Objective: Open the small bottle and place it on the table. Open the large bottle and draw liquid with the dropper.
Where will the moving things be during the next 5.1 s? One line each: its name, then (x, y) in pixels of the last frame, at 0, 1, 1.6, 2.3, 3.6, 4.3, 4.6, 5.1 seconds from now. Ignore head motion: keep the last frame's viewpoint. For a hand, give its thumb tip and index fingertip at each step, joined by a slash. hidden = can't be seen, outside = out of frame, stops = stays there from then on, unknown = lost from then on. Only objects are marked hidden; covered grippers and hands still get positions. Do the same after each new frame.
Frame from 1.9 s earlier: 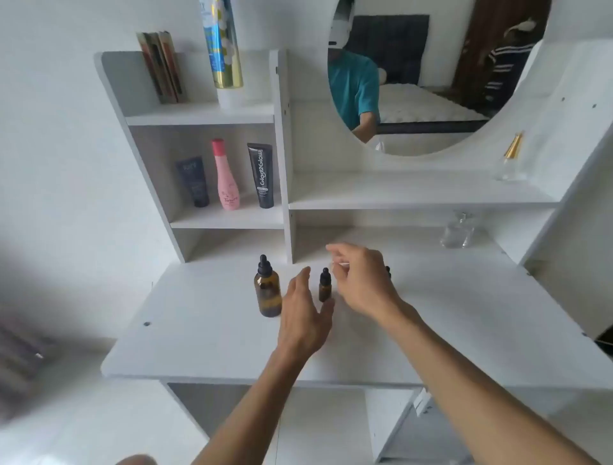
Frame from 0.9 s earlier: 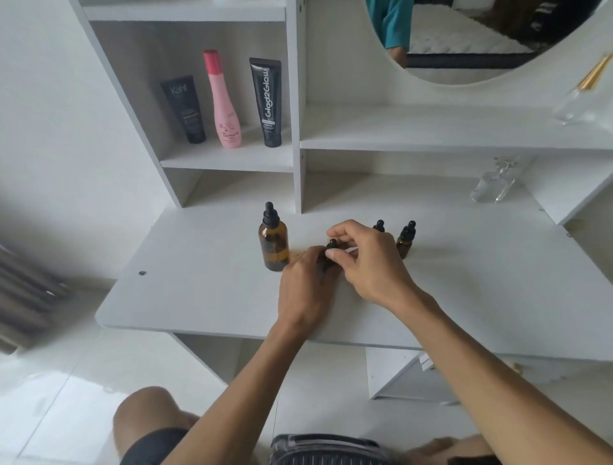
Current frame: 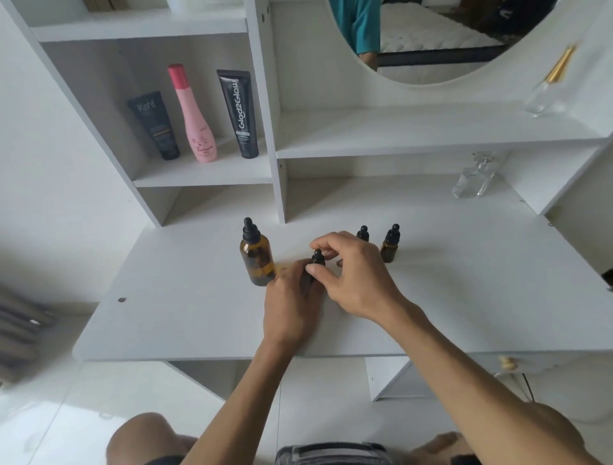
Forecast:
small black dropper cap: (318, 258) (356, 270) (353, 274) hidden hidden hidden hidden hidden
left hand: (315, 276)/(318, 278) (323, 273)/(313, 263) (323, 278)/(313, 263) (271, 276)/(247, 268) (266, 265)/(250, 237) stops
right hand: (311, 265)/(311, 246) (356, 275)/(356, 265) (350, 278)/(356, 259) (298, 241)/(306, 223) (239, 241)/(244, 221) (242, 230)/(243, 227) (236, 240)/(243, 224) (240, 236)/(236, 218)

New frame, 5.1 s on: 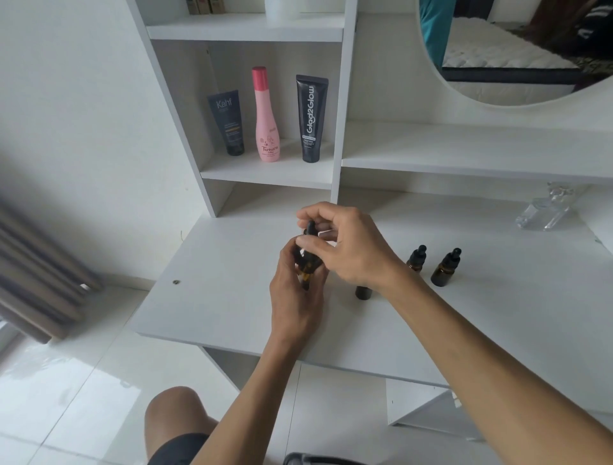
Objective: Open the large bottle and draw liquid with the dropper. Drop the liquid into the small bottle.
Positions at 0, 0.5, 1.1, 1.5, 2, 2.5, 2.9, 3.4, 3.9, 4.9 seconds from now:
large black dropper cap with glass pipette: (310, 233) (310, 234) (311, 233) (311, 195) (314, 199) (311, 232) (313, 215) (343, 169) (407, 205) (390, 225)
right hand: (300, 238)/(298, 220) (306, 243)/(298, 221) (302, 246)/(303, 225) (305, 198)/(300, 187) (308, 184)/(311, 196) (303, 219)/(307, 228) (307, 205)/(309, 208) (341, 151)/(335, 157) (406, 187)/(398, 191) (389, 209)/(383, 217)

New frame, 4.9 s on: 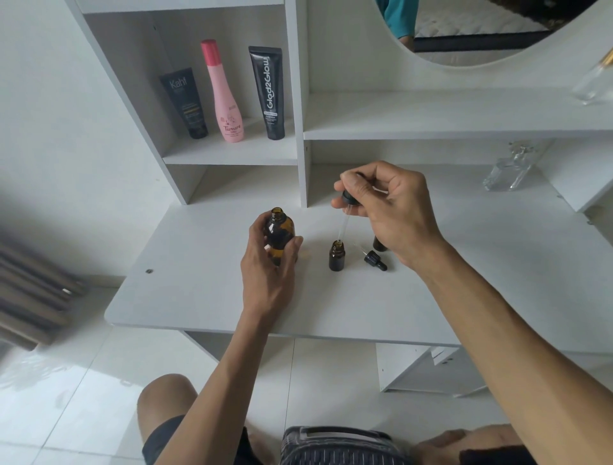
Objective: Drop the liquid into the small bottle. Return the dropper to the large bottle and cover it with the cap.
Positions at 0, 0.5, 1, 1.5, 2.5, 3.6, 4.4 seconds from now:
large black dropper cap with glass pipette: (351, 193) (351, 192) (349, 192) (308, 139) (275, 196) (292, 150) (373, 178)
right hand: (347, 176)/(343, 185) (345, 173)/(343, 186) (344, 174)/(342, 186) (302, 115)/(300, 122) (264, 181)/(270, 193) (288, 128)/(287, 133) (373, 157)/(369, 164)

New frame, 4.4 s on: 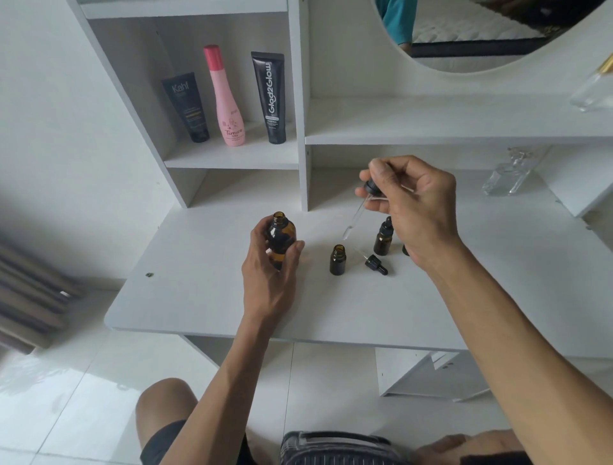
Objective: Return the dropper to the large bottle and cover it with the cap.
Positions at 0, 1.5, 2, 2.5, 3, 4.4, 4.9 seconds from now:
large black dropper cap with glass pipette: (375, 183) (362, 195) (357, 197) (359, 172) (294, 155) (278, 204) (287, 171)
right hand: (375, 163)/(371, 170) (360, 175)/(358, 187) (353, 176)/(353, 190) (359, 150)/(358, 157) (287, 133)/(289, 139) (264, 192)/(272, 202) (278, 152)/(281, 157)

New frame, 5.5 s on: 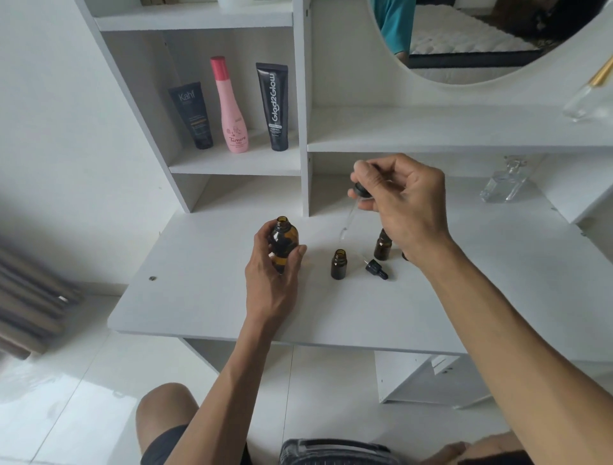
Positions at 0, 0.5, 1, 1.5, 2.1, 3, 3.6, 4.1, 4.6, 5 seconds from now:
large black dropper cap with glass pipette: (364, 186) (360, 203) (356, 204) (350, 202) (348, 202) (292, 162) (283, 215) stops
right hand: (361, 164)/(360, 172) (357, 183)/(356, 190) (350, 186)/(352, 197) (340, 180)/(347, 193) (336, 181)/(344, 194) (280, 140)/(287, 147) (267, 206)/(276, 211) (265, 212)/(274, 214) (267, 205)/(277, 199) (348, 224)/(349, 219)

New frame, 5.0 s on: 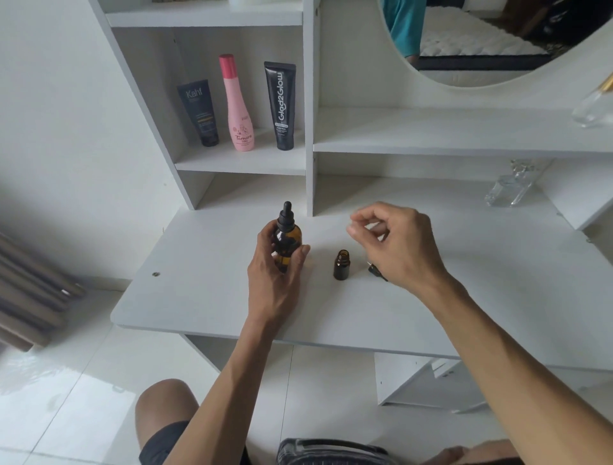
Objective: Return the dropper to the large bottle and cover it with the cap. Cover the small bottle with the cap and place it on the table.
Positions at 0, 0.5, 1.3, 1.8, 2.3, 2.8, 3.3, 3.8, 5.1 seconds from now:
small amber glass bottle: (342, 266) (342, 266) (341, 266) (345, 268) (341, 269) (342, 268) (342, 269) (340, 270) (503, 259)
small black dropper cap: (374, 270) (381, 269) (386, 238) (353, 243) (348, 253) (349, 252) (349, 253) (349, 255) (526, 244)
left hand: (303, 246)/(285, 223) (305, 252)/(262, 220) (353, 272)/(339, 252) (354, 268)/(346, 263) (356, 265)/(346, 266) (355, 266)/(346, 267) (355, 266)/(345, 267) (352, 267)/(342, 267) (368, 266)/(344, 238)
right hand: (352, 225)/(353, 220) (370, 269)/(377, 254) (372, 244)/(369, 235) (350, 251)/(343, 235) (348, 261)/(336, 245) (345, 260)/(336, 240) (344, 259)/(337, 243) (340, 260)/(343, 241) (511, 243)/(514, 233)

